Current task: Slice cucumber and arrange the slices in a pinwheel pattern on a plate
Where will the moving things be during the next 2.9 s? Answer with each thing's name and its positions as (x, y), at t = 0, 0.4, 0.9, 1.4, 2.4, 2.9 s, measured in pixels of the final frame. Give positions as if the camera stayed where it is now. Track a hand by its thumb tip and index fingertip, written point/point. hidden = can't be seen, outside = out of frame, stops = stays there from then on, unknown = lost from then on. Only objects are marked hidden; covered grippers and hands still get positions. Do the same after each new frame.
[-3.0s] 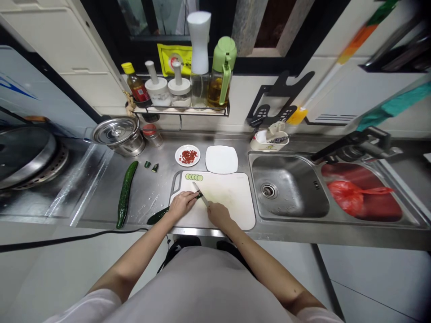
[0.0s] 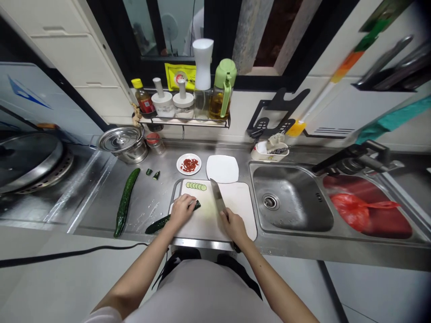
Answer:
kitchen knife: (222, 207) (210, 212) (206, 209) stops
right hand: (223, 212)/(223, 216) (210, 214)/(212, 215) (209, 214)/(209, 213) (208, 215)/(209, 215) stops

